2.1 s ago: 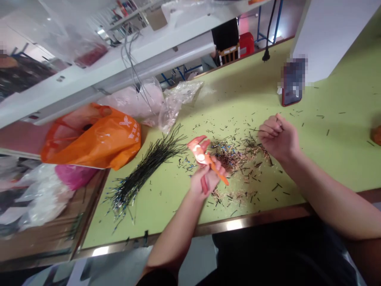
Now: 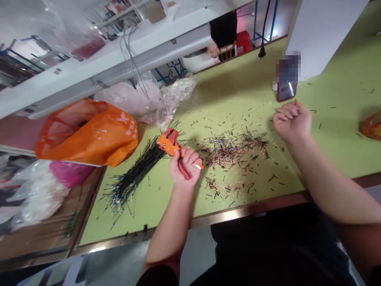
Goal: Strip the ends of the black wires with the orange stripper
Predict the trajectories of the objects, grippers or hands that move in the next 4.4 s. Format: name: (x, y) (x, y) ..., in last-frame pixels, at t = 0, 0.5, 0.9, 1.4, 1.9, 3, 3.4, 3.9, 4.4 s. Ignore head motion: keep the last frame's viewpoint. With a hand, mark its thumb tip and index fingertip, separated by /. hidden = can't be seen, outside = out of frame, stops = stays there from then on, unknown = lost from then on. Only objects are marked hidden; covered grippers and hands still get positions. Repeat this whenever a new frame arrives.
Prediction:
orange and red wire stripper: (175, 150) (216, 156) (222, 158) (223, 158) (222, 158) (213, 152) (209, 152) (218, 158) (217, 158)
short black wire: (274, 119) (244, 136) (233, 141) (233, 142) (232, 142) (236, 134) (236, 133) (231, 140) (230, 140)
left hand: (187, 148)/(190, 157) (216, 156)/(228, 154) (218, 161)/(231, 165) (221, 156)/(232, 165) (221, 156)/(232, 167) (211, 145)/(222, 158) (208, 150)/(220, 154) (213, 153)/(229, 165) (213, 151)/(228, 166)
right hand: (284, 99)/(292, 114) (251, 114)/(265, 129) (233, 132)/(247, 140) (232, 135)/(245, 143) (229, 136)/(243, 146) (236, 128)/(243, 138) (235, 126)/(239, 138) stops

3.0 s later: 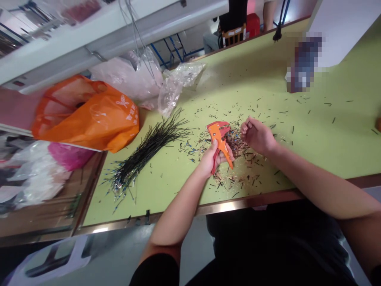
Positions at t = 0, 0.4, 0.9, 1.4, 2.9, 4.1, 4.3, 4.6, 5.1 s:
orange and red wire stripper: (219, 142) (215, 141) (224, 148) (224, 148) (188, 137) (220, 145) (220, 144) (220, 145) (224, 149)
short black wire: (245, 125) (246, 123) (240, 130) (238, 131) (275, 114) (238, 128) (239, 128) (240, 129) (233, 132)
left hand: (218, 135)/(228, 149) (215, 139)/(226, 144) (220, 142)/(236, 156) (220, 141)/(234, 157) (189, 133)/(197, 141) (225, 147)/(231, 147) (225, 146)/(232, 148) (223, 147)/(232, 150) (224, 152)/(233, 159)
right hand: (245, 118)/(251, 129) (246, 114)/(249, 129) (244, 115)/(250, 129) (245, 114)/(251, 127) (287, 93)/(289, 103) (243, 121)/(246, 135) (243, 121)/(247, 133) (243, 123)/(252, 133) (236, 131)/(247, 138)

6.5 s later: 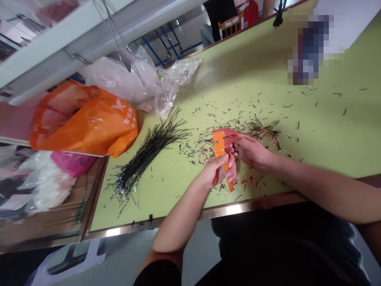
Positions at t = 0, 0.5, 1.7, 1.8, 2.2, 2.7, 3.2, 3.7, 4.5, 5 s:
short black wire: (233, 136) (231, 134) (238, 134) (240, 132) (235, 132) (234, 133) (234, 133) (234, 131) (244, 126) (228, 143)
left hand: (228, 155)/(228, 167) (230, 151)/(226, 162) (224, 155)/(237, 154) (223, 154)/(238, 154) (222, 152)/(234, 153) (223, 151)/(234, 155) (227, 149)/(229, 161) (227, 148)/(227, 161) (223, 154)/(232, 157) (221, 155)/(231, 158)
right hand: (230, 137)/(230, 144) (231, 134)/(232, 142) (243, 123)/(244, 136) (244, 123)/(245, 135) (240, 125)/(241, 137) (239, 123)/(243, 134) (238, 127)/(241, 138) (240, 124)/(243, 137) (244, 129)/(239, 136) (235, 144)/(228, 147)

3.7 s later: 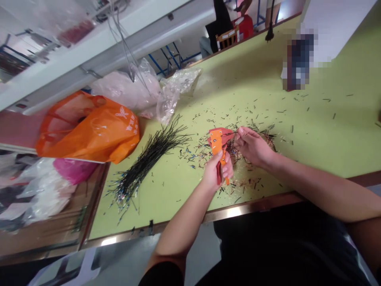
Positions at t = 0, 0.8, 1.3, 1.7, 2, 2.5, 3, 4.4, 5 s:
orange and red wire stripper: (218, 150) (222, 149) (220, 153) (221, 154) (221, 154) (219, 154) (218, 154) (225, 154) (223, 154)
short black wire: (233, 133) (242, 129) (227, 145) (228, 147) (228, 147) (227, 151) (227, 148) (237, 136) (237, 137)
left hand: (227, 150)/(227, 163) (223, 155)/(231, 158) (221, 157)/(231, 160) (223, 158)/(232, 162) (223, 159)/(232, 162) (227, 158)/(227, 167) (230, 156)/(225, 168) (226, 156)/(239, 159) (225, 155)/(236, 159)
right hand: (238, 128)/(241, 140) (242, 131)/(238, 138) (235, 146)/(228, 150) (232, 147)/(228, 150) (232, 149)/(228, 152) (230, 152)/(226, 154) (230, 151)/(229, 156) (239, 136)/(239, 136) (242, 136)/(242, 138)

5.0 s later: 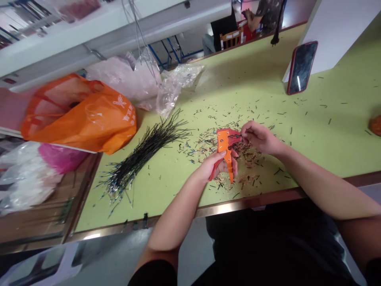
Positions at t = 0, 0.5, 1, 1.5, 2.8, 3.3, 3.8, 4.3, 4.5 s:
orange and red wire stripper: (224, 151) (222, 151) (222, 151) (187, 138) (221, 151) (222, 151) (218, 146) (219, 147) (222, 149)
short black wire: (238, 135) (236, 136) (237, 134) (275, 105) (229, 146) (230, 144) (234, 131) (236, 130) (233, 133)
left hand: (226, 151)/(235, 157) (229, 150)/(230, 161) (232, 149)/(228, 162) (190, 134)/(198, 143) (229, 154)/(230, 160) (235, 155)/(229, 163) (226, 149)/(227, 154) (223, 149)/(230, 153) (225, 151)/(233, 155)
right hand: (243, 135)/(243, 137) (241, 134)/(242, 136) (240, 134)/(241, 134) (270, 107)/(274, 107) (228, 146)/(229, 148) (226, 146)/(226, 148) (235, 135)/(235, 135) (240, 130)/(239, 131) (237, 133)/(237, 134)

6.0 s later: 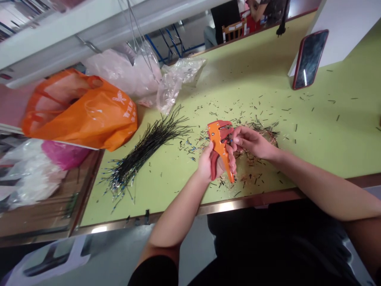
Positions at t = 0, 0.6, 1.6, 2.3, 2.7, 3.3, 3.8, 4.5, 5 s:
orange and red wire stripper: (220, 146) (226, 150) (225, 150) (224, 149) (210, 136) (203, 132) (191, 135) (215, 138) (210, 137)
left hand: (213, 140)/(229, 154) (219, 150)/(238, 157) (226, 150)/(234, 162) (220, 143)/(233, 159) (216, 141)/(213, 138) (209, 136)/(206, 131) (192, 130)/(207, 131) (216, 136)/(227, 151) (214, 131)/(218, 139)
right hand: (234, 139)/(235, 142) (235, 144)/(239, 147) (231, 146)/(232, 148) (230, 141)/(231, 143) (239, 135)/(235, 136) (256, 120)/(256, 120) (257, 116)/(250, 117) (247, 134)/(235, 138) (265, 106)/(242, 121)

